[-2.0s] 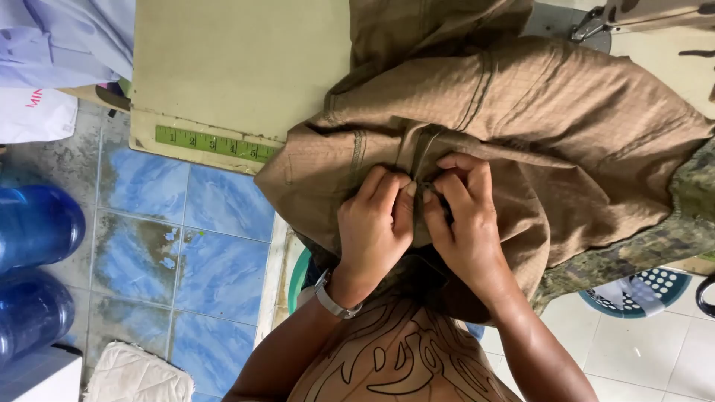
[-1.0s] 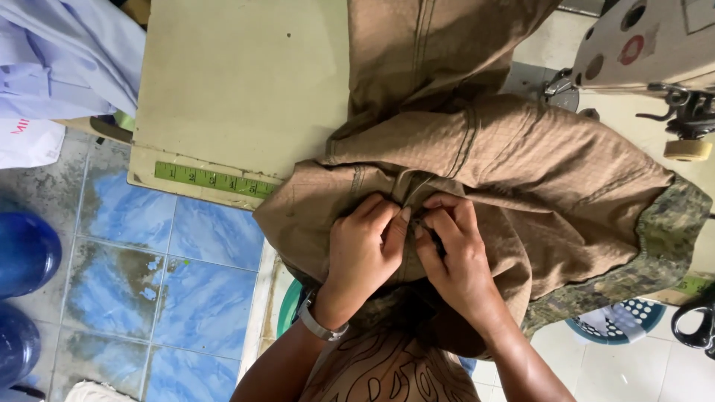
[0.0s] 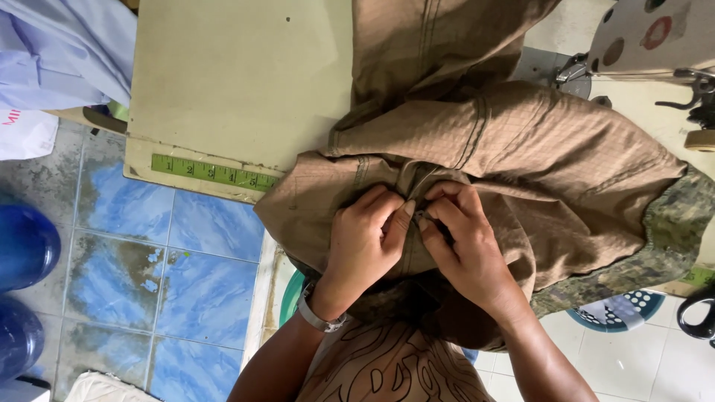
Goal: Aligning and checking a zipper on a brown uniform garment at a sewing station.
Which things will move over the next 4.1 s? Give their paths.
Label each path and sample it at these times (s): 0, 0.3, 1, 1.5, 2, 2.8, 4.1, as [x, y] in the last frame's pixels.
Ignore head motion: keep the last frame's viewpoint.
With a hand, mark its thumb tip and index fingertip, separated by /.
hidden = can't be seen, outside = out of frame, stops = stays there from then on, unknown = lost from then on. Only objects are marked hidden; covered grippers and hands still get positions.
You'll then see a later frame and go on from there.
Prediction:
small razor blade: [422, 216] [420, 217] [421, 221] [441, 227] [422, 229] [421, 231] [472, 213]
left hand: [413, 200]/[407, 219] [412, 200]/[406, 220] [411, 202]/[404, 219] [409, 220]/[399, 231] [409, 222]/[403, 232] [404, 222]/[400, 235] [404, 239]/[399, 236]
right hand: [422, 222]/[426, 221] [418, 225]/[421, 221] [421, 228]/[426, 226] [437, 230]/[440, 234] [423, 238]/[429, 236] [422, 241]/[426, 241] [474, 213]/[461, 212]

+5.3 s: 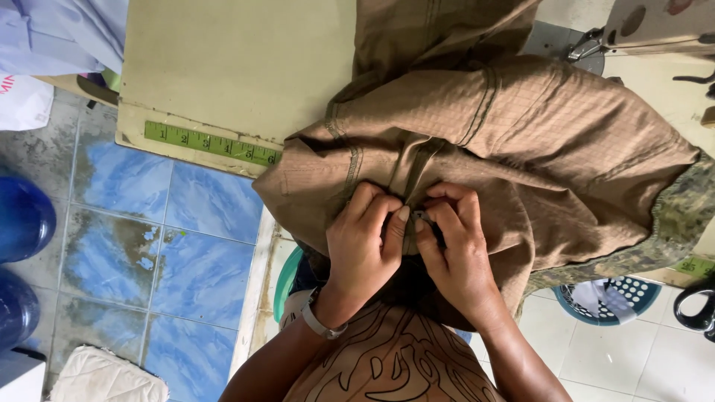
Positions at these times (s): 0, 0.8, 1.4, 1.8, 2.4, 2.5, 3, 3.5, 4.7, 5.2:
brown camouflage uniform garment: [483, 147] [479, 147] [475, 149] [476, 134] [476, 107] [474, 103] [472, 102] [480, 113] [488, 153] [486, 157]
small razor blade: [420, 216] [416, 220] [415, 226] [455, 164] [449, 114] [448, 108] [445, 105] [468, 132] [461, 237] [475, 192]
left hand: [405, 205]/[400, 218] [395, 202]/[396, 217] [394, 205]/[393, 221] [391, 182]/[395, 172] [378, 196]/[386, 193] [402, 296]/[400, 225] [350, 266]/[353, 234] [309, 206]/[277, 199] [401, 203]/[404, 174] [416, 201]/[395, 205]
right hand: [421, 221]/[425, 220] [413, 227]/[421, 228] [414, 234]/[419, 233] [457, 162]/[452, 168] [449, 121]/[454, 130] [444, 114]/[445, 111] [446, 111]/[449, 108] [463, 133]/[466, 136] [457, 241]/[445, 229] [482, 193]/[465, 192]

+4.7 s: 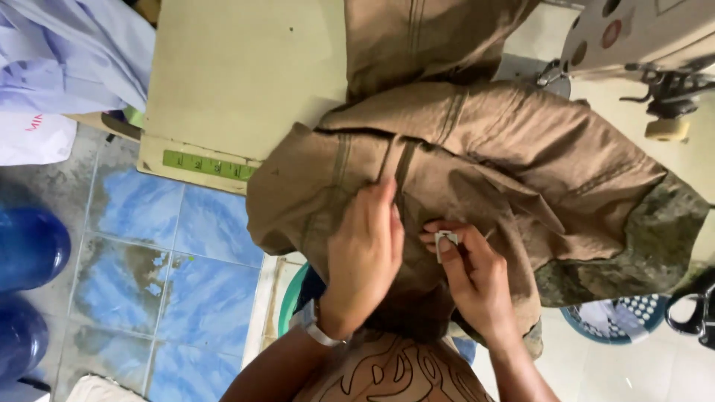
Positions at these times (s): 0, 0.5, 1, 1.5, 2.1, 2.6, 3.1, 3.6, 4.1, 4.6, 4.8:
brown camouflage uniform garment: [464, 162] [463, 167] [454, 160] [449, 158] [446, 157] stops
small razor blade: [446, 240] [455, 198] [414, 205] [402, 214] [400, 213] [426, 213] [417, 224] [399, 224] stops
left hand: [389, 210]/[390, 183] [405, 209]/[385, 213] [391, 205]/[384, 212] [387, 204]/[383, 214] [383, 200]/[379, 213] [395, 216]/[385, 223] [389, 220]/[380, 225] [385, 218]/[384, 223] [383, 217]/[380, 225] stops
right hand: [442, 243]/[431, 234] [461, 198]/[447, 199] [417, 208]/[418, 213] [403, 218]/[409, 221] [402, 220]/[410, 223] [429, 208]/[422, 219] [418, 222]/[420, 235] [399, 228]/[407, 232] stops

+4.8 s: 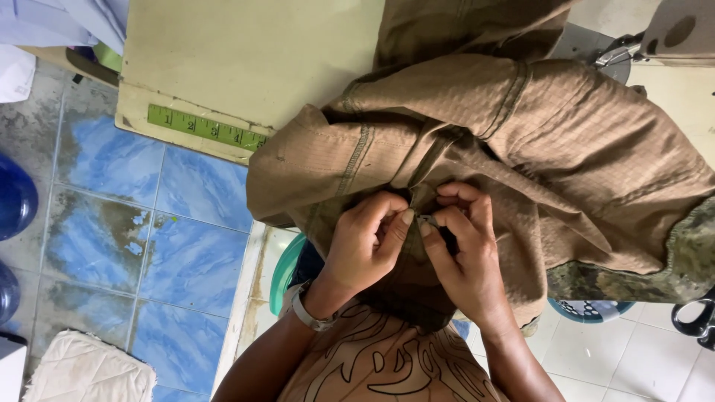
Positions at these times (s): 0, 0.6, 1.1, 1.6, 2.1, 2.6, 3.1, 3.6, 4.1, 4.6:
brown camouflage uniform garment: [492, 151] [494, 151] [495, 156] [496, 154] [494, 153] [494, 154] [493, 153] [495, 153] [499, 128] [501, 127]
small razor blade: [426, 221] [422, 228] [446, 243] [422, 235] [417, 237] [416, 240] [412, 243] [420, 244] [496, 136] [474, 184]
left hand: [410, 207]/[409, 217] [405, 210]/[407, 219] [407, 232]/[398, 235] [403, 229]/[404, 237] [402, 227]/[401, 235] [402, 227]/[401, 235] [399, 227]/[399, 235] [399, 224]/[402, 230] [395, 182]/[409, 155] [391, 162]/[401, 137]
right hand: [426, 225]/[432, 230] [421, 235]/[429, 236] [447, 242]/[443, 239] [419, 241]/[427, 244] [415, 243]/[424, 247] [413, 249]/[424, 252] [409, 251]/[418, 255] [419, 255]/[424, 253] [498, 136]/[489, 126] [477, 180]/[467, 181]

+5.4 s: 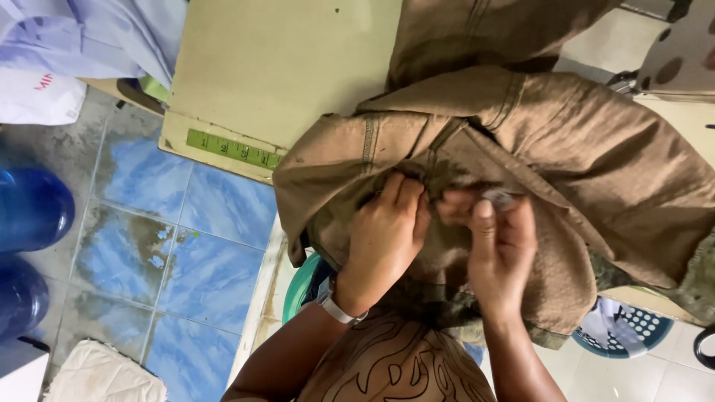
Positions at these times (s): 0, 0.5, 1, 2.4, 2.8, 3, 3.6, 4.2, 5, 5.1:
small razor blade: [495, 199] [437, 203] [432, 202] [458, 201] [449, 221] [440, 226] [429, 230] [429, 225] [428, 233] [445, 220]
left hand: [422, 195]/[417, 196] [417, 199]/[417, 201] [415, 192]/[414, 200] [416, 206]/[413, 207] [418, 216]/[411, 217] [418, 217]/[413, 219] [413, 211]/[412, 220] stops
right hand: [486, 202]/[478, 197] [438, 204]/[442, 218] [435, 207]/[438, 218] [459, 201]/[452, 216] [447, 224]/[444, 229] [441, 226]/[441, 234] [428, 230]/[433, 236] [432, 227]/[441, 242] [429, 237]/[438, 247] [441, 224]/[445, 234]

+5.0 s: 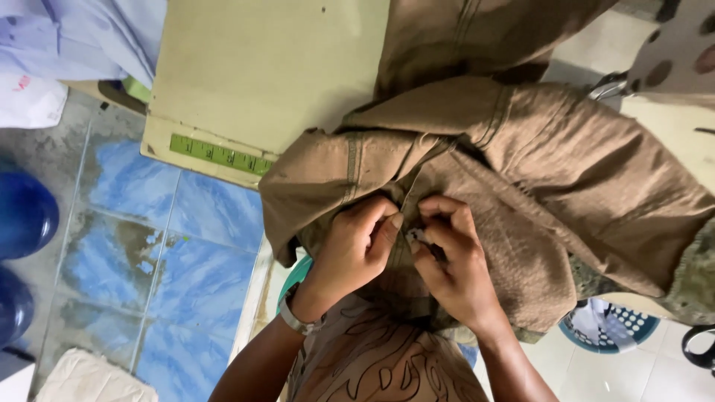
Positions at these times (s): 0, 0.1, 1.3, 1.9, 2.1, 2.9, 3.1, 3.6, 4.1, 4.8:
small razor blade: [417, 237] [434, 224] [426, 228] [414, 223] [413, 227] [415, 229] [414, 231] [416, 234] [447, 223] [412, 239]
left hand: [401, 217]/[399, 227] [398, 215]/[397, 223] [407, 222]/[404, 222] [403, 219]/[399, 227] [402, 217]/[398, 225] [398, 218]/[397, 227] [396, 216]/[395, 225] [398, 219]/[399, 226] [407, 236]/[395, 241] [397, 237]/[399, 243]
right hand: [418, 241]/[428, 252] [430, 228]/[435, 238] [424, 231]/[431, 242] [417, 230]/[421, 240] [415, 236]/[424, 244] [416, 238]/[428, 246] [415, 238]/[427, 248] [415, 242]/[427, 250] [445, 224]/[433, 222] [416, 244]/[419, 254]

